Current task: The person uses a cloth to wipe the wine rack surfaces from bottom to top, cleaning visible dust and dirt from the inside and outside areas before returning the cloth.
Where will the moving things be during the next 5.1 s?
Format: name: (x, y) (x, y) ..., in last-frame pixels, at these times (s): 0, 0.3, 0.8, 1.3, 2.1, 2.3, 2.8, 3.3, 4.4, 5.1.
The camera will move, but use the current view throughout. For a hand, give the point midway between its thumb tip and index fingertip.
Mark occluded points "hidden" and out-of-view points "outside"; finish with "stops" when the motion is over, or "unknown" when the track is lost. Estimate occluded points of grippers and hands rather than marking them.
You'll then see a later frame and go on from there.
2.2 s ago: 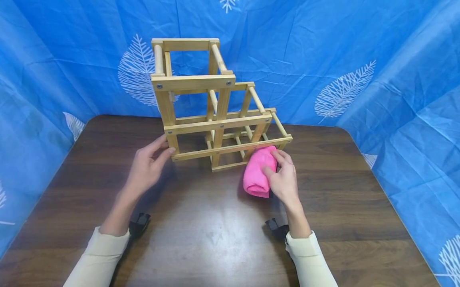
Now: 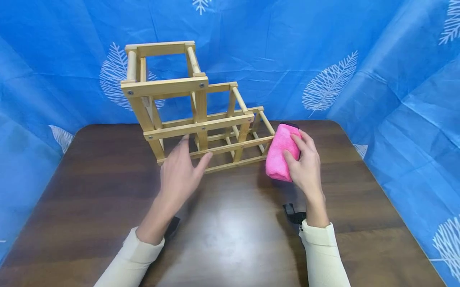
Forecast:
wooden wine rack: (194, 118) (195, 118) (192, 116) (185, 124) (182, 125) (181, 125) (181, 125) (183, 125) (180, 123) (180, 122)
pink cloth with black edge: (282, 152) (282, 152) (289, 162) (294, 172) (275, 157) (263, 159) (249, 150) (225, 107) (226, 137) (206, 138)
left hand: (200, 146) (206, 146) (198, 148) (183, 150) (163, 131) (158, 127) (167, 151) (169, 151) (172, 151) (173, 151)
right hand: (291, 143) (290, 142) (293, 150) (295, 160) (280, 148) (268, 150) (256, 138) (231, 93) (229, 131) (205, 141)

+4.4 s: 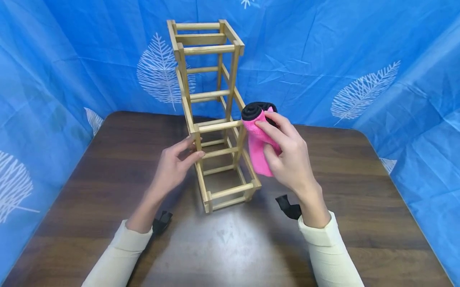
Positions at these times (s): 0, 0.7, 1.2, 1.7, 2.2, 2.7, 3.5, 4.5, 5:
pink cloth with black edge: (261, 137) (244, 136) (222, 140) (205, 145) (218, 138) (236, 137) (238, 140) (203, 144) (255, 130)
right hand: (265, 131) (243, 139) (215, 143) (195, 152) (215, 145) (236, 137) (240, 134) (197, 147) (260, 118)

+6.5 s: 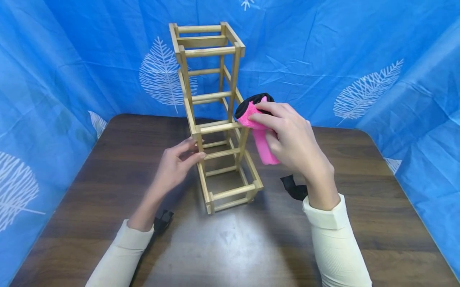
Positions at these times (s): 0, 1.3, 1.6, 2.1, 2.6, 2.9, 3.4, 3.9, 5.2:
pink cloth with black edge: (258, 126) (263, 166) (266, 173) (272, 184) (255, 162) (250, 168) (252, 168) (249, 165) (226, 184)
right hand: (262, 122) (260, 157) (263, 166) (269, 178) (258, 158) (255, 163) (259, 161) (250, 169) (229, 195)

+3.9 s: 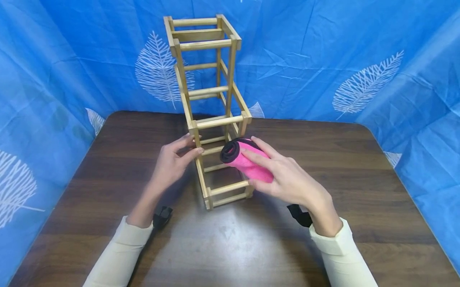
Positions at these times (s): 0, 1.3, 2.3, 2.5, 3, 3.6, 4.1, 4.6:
pink cloth with black edge: (247, 160) (224, 179) (252, 172) (252, 171) (222, 185) (209, 179) (222, 188) (245, 188)
right hand: (248, 164) (226, 191) (255, 169) (254, 168) (223, 181) (211, 173) (224, 182) (249, 184)

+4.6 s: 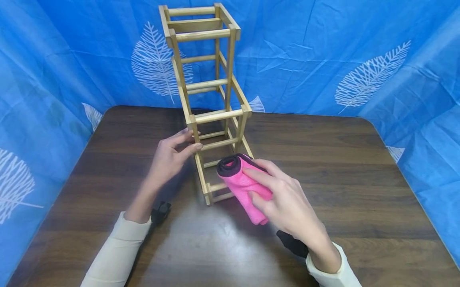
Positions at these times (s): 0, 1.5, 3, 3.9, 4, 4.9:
pink cloth with black edge: (245, 185) (262, 151) (256, 170) (281, 183) (278, 185) (262, 190)
right hand: (248, 181) (268, 143) (255, 159) (283, 177) (281, 177) (263, 180)

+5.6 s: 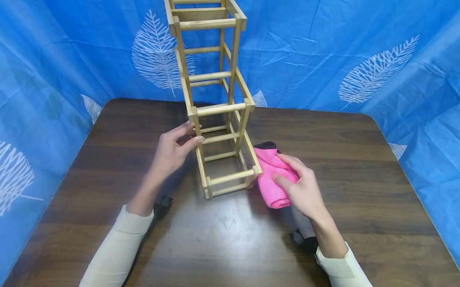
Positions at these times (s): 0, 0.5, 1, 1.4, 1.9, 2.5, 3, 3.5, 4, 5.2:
wooden wine rack: (216, 100) (216, 100) (215, 100) (215, 100) (215, 100) (213, 100) (219, 106) (231, 109) (232, 109) (256, 111)
pink cloth with black edge: (274, 175) (275, 171) (275, 180) (270, 186) (268, 188) (276, 182) (291, 178) (303, 177) (304, 176) (331, 162)
left hand: (201, 132) (201, 132) (202, 132) (201, 132) (202, 132) (203, 129) (202, 134) (208, 125) (180, 160) (181, 125)
right hand: (276, 165) (279, 164) (278, 171) (271, 176) (268, 179) (278, 174) (294, 169) (309, 168) (310, 167) (341, 156)

